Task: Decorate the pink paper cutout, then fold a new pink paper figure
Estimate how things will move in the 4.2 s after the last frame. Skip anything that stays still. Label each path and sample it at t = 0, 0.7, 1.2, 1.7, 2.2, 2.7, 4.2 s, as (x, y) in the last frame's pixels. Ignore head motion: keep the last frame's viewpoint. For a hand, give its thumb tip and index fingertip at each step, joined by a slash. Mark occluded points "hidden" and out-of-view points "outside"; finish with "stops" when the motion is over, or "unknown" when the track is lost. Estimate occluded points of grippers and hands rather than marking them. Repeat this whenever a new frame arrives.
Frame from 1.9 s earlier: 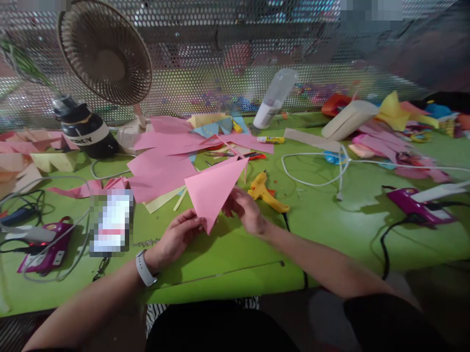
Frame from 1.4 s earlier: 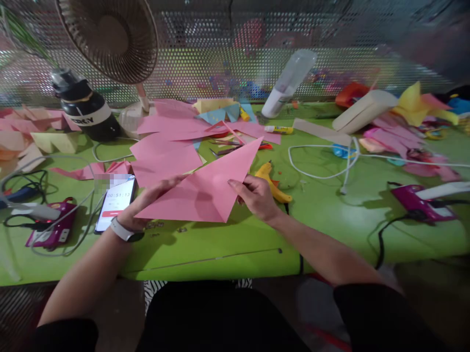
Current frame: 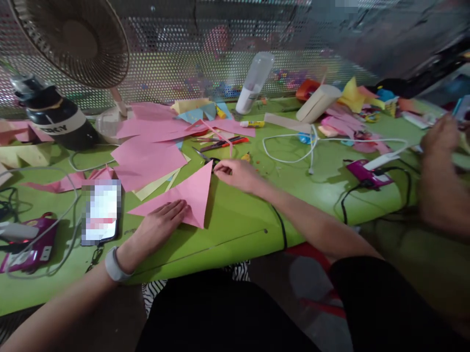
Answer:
pink folded paper triangle: (188, 196) (187, 196) (187, 196) (187, 196) (187, 196) (170, 194) (183, 180)
black scissors: (209, 160) (214, 147) (245, 227) (233, 228) (243, 227) (224, 192) hidden
left hand: (175, 220)/(192, 210) (181, 228)/(191, 217) (182, 220)/(195, 205) (185, 218)/(194, 203) (180, 215)/(193, 198) (145, 202)/(160, 206) unknown
right hand: (212, 174)/(214, 176) (221, 160)/(225, 160) (244, 233)/(258, 241) (228, 238)/(241, 241) (237, 233)/(250, 236) (223, 196)/(233, 197) (217, 192)/(209, 192)

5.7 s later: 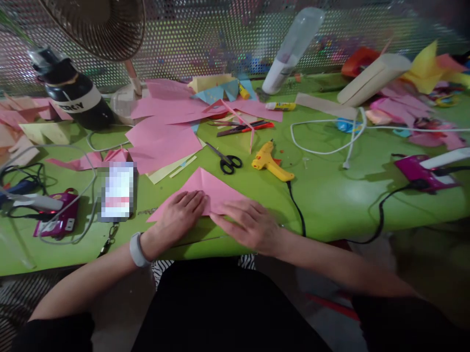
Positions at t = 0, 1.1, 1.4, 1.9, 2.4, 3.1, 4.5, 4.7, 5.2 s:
left hand: (195, 208)/(206, 198) (200, 222)/(208, 205) (219, 246)/(211, 203) (218, 244)/(212, 201) stops
right hand: (223, 222)/(211, 218) (217, 202)/(222, 206) (217, 203)/(223, 207) (217, 203)/(223, 206) (221, 201)/(227, 204) (252, 186)/(253, 188) (209, 243)/(209, 204) stops

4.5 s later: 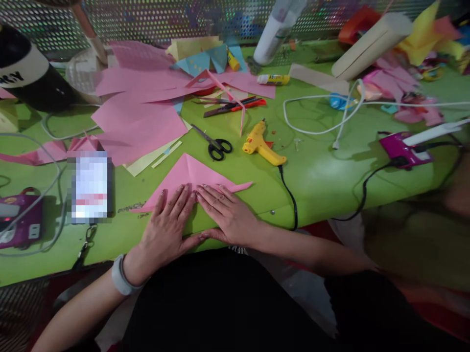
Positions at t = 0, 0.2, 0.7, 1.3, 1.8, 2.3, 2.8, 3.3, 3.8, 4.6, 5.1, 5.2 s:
right hand: (199, 237)/(196, 196) (199, 238)/(196, 196) (200, 235)/(200, 196) (230, 227)/(237, 185) (191, 239)/(189, 202) (238, 224)/(240, 188) (218, 206)/(206, 202) (216, 200)/(205, 198) (210, 187)/(210, 191) (206, 189)/(210, 189) (216, 184)/(225, 188) (218, 184)/(228, 188)

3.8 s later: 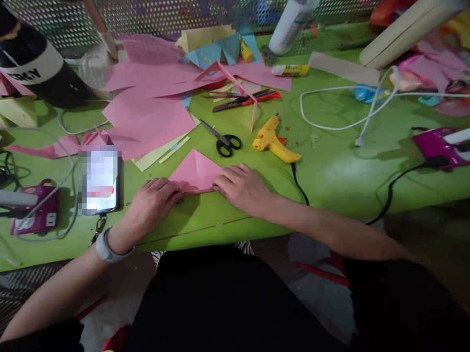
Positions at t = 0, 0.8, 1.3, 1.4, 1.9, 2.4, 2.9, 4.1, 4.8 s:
pink folded paper triangle: (195, 174) (196, 171) (199, 171) (199, 171) (200, 174) (200, 173) (198, 171) (186, 183) (195, 178)
left hand: (182, 194)/(179, 194) (208, 214)/(205, 181) (211, 220)/(210, 180) (211, 220)/(211, 181) (211, 219)/(210, 182) (212, 221)/(210, 184) (212, 222)/(208, 184) (180, 235)/(161, 189) (178, 233)/(159, 189)
right hand: (216, 184)/(216, 187) (211, 186)/(216, 185) (222, 181)/(232, 185) (225, 181)/(235, 185) (243, 177)/(253, 184) (230, 184)/(225, 168) (208, 219)/(201, 180) (194, 188)/(194, 153) (222, 168)/(225, 138)

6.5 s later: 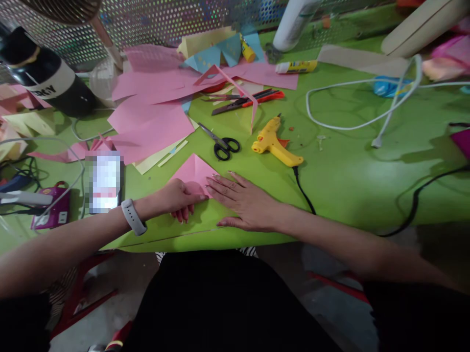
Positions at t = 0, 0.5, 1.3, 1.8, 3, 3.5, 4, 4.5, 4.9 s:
pink folded paper triangle: (195, 174) (192, 183) (191, 181) (191, 179) (192, 170) (182, 169) (177, 170) (185, 188) (184, 194)
left hand: (212, 198)/(191, 215) (162, 204)/(145, 224) (195, 237)/(192, 194) (196, 242)/(191, 193) (162, 192)/(146, 159) (172, 170)/(173, 177) (165, 175)/(170, 170) (166, 176)/(172, 171) (164, 181)/(175, 176)
right hand: (217, 226)/(203, 189) (218, 228)/(204, 189) (206, 195)/(211, 193) (198, 205)/(220, 207) (197, 153)/(209, 154) (197, 159)/(201, 157) (199, 167)/(198, 163) (202, 168)/(199, 164) (205, 167)/(203, 162)

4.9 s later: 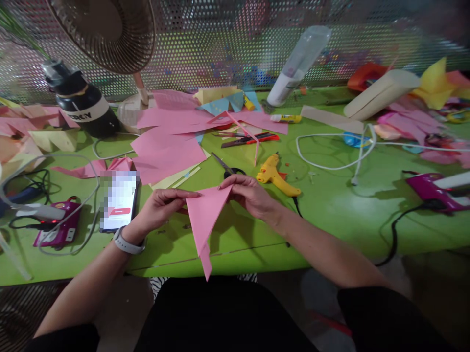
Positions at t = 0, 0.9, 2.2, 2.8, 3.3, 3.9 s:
left hand: (189, 200)/(198, 197) (183, 202)/(203, 198) (184, 200)/(197, 199) (185, 204)/(202, 203) (187, 205)/(204, 204) (187, 202)/(196, 188)
right hand: (225, 191)/(222, 186) (225, 179)/(221, 182) (232, 179)/(223, 181) (226, 184)/(223, 180) (227, 181)/(222, 181) (230, 181)/(225, 180)

